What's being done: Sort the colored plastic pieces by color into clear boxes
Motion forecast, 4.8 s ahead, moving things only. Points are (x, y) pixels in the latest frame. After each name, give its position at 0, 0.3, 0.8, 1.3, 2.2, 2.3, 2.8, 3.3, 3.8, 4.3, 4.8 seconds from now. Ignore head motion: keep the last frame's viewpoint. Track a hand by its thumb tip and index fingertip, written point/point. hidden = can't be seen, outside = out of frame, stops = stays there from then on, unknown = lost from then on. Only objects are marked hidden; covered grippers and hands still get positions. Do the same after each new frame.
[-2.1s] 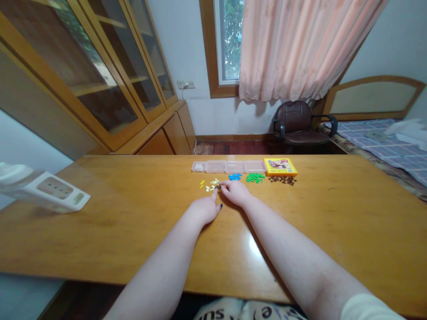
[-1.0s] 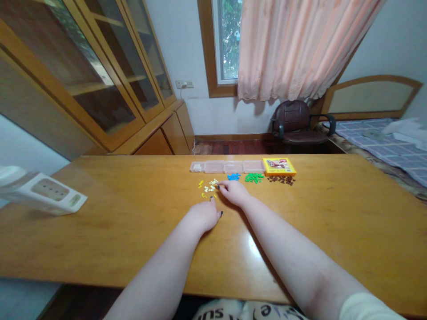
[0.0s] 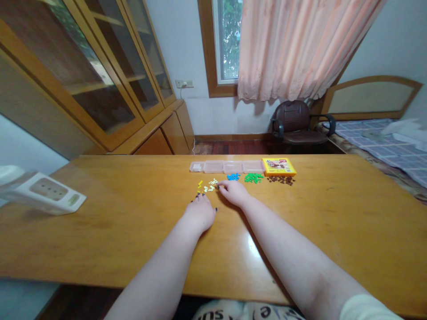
bunch of yellow plastic pieces: (199, 189) (200, 185) (195, 181) (191, 179) (196, 178) stops
bunch of cream plastic pieces: (211, 186) (211, 186) (211, 186) (211, 186) (211, 186) (211, 186) (211, 186) (213, 184) (213, 181) (213, 180) (214, 178)
left hand: (214, 209)/(205, 197) (212, 198)/(202, 189) (211, 192)/(204, 180) (207, 187)/(199, 177) (222, 204)/(203, 193) (216, 198)/(200, 188) (213, 196)/(201, 185) (216, 195)/(210, 181) (219, 195)/(211, 182) (222, 202)/(211, 188) (216, 194)/(213, 181)
right hand: (220, 187)/(216, 186) (221, 187)/(217, 186) (221, 188)/(217, 186) (221, 187)/(217, 186) (220, 187)/(217, 186) (221, 187)/(217, 186) (222, 185)/(219, 185) (218, 191)/(216, 195) (218, 192)/(215, 195) (219, 190)/(221, 195) (216, 192)/(213, 186)

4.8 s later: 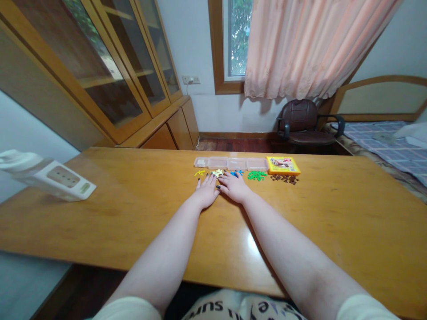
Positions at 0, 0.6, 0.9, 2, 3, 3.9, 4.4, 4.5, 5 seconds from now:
small clear plastic box: (202, 162) (202, 162) (202, 162) (202, 162) (202, 162) (195, 167) (222, 189) (233, 188) (246, 187)
bunch of yellow plastic pieces: (200, 173) (200, 173) (200, 173) (200, 177) (246, 211) stops
left hand: (219, 189)/(216, 177) (222, 190)/(219, 178) (222, 189)/(216, 177) (213, 186)/(205, 175) (257, 237)/(252, 209) (200, 176)/(197, 165) (225, 198)/(225, 186) (236, 195)/(236, 186) (242, 191)/(246, 182)
right hand: (218, 187)/(216, 181) (220, 185)/(219, 184) (220, 184)/(219, 181) (243, 173)/(239, 167) (266, 175)/(255, 176) (265, 174)/(255, 178) (267, 173)/(259, 175) (262, 176)/(257, 178) (246, 194)/(245, 181)

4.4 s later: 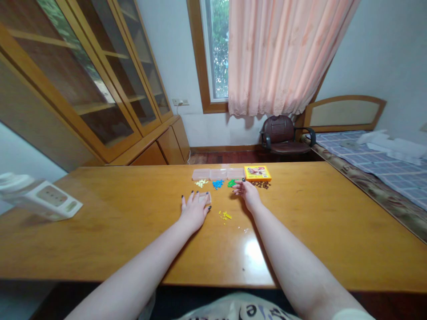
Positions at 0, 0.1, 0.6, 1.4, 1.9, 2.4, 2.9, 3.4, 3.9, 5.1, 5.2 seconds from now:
small clear plastic box: (204, 198) (214, 196) (226, 194) (224, 190) (224, 191) (224, 191) (225, 191) (230, 193) (231, 197) (224, 196) (224, 196)
left hand: (207, 206)/(208, 195) (217, 202)/(217, 194) (223, 198)/(226, 190) (223, 194)/(224, 185) (226, 193)/(225, 186) (225, 193)/(224, 188) (225, 190)/(226, 188) (227, 195)/(227, 184) (224, 202)/(226, 201) (217, 214)/(220, 211) (218, 214)/(221, 211)
right hand: (242, 180)/(236, 182) (238, 183)/(235, 185) (226, 201)/(225, 189) (227, 196)/(225, 187) (228, 194)/(225, 187) (228, 194)/(226, 189) (228, 191)/(232, 178) (240, 181)/(239, 178) (239, 179)/(239, 185) (232, 216)/(237, 212) (231, 219)/(235, 214)

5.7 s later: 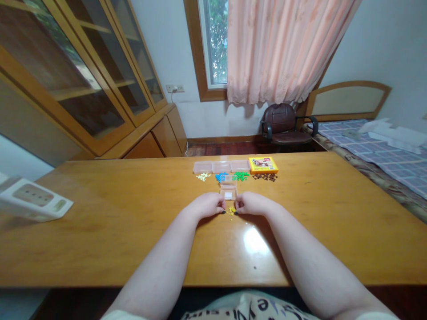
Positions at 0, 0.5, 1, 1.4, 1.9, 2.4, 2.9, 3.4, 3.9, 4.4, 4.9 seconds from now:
left hand: (221, 211)/(223, 211) (222, 213)/(222, 212) (220, 211)/(220, 210) (223, 207)/(223, 205) (224, 205)/(223, 206) (225, 207)/(222, 208) (224, 203)/(222, 205) (226, 202)/(227, 203) (232, 208)/(234, 208) stops
right hand: (240, 213)/(239, 213) (236, 195)/(236, 194) (236, 208)/(231, 208) (235, 205)/(234, 206) (236, 205)/(236, 205) (235, 204)/(234, 205) (235, 204)/(234, 205) (236, 202)/(234, 204) (239, 203)/(237, 204) (237, 204)/(237, 205) (236, 206)/(237, 206)

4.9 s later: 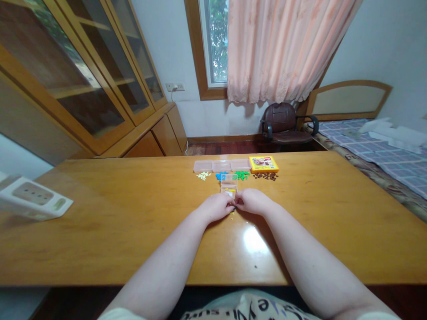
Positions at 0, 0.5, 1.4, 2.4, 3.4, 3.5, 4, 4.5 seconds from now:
bunch of yellow plastic pieces: (233, 209) (232, 209) (229, 207) (232, 198) (231, 191) stops
left hand: (233, 207)/(235, 209) (226, 209)/(226, 208) (226, 208)/(224, 210) (230, 205)/(231, 206) (227, 194)/(227, 196) (226, 191)/(226, 192) (227, 197)/(229, 198) (229, 212)/(229, 213)
right hand: (237, 205)/(238, 205) (236, 205)/(236, 206) (231, 208)/(229, 208) (235, 202)/(237, 204) (233, 213)/(230, 215) (232, 213)/(230, 215) (235, 192)/(233, 193) (237, 211)/(238, 212)

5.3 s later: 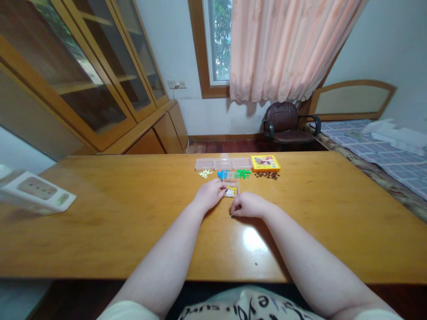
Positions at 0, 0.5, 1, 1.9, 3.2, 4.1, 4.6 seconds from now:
small clear plastic box: (231, 188) (231, 188) (231, 188) (231, 188) (230, 188) (229, 186) (222, 189)
bunch of yellow plastic pieces: (232, 189) (232, 189) (232, 189) (232, 189) (230, 191) (226, 190) (223, 189)
left hand: (225, 190)/(226, 191) (228, 197)/(230, 199) (230, 206)/(234, 206) (228, 206)/(227, 208) (228, 197)/(222, 169) (232, 202)/(234, 193) (229, 209)/(225, 195)
right hand: (235, 215)/(231, 215) (235, 198)/(235, 200) (238, 209)/(235, 210) (238, 187)/(235, 186) (234, 195)/(235, 170) (234, 193)/(232, 194) (234, 189)/(232, 190)

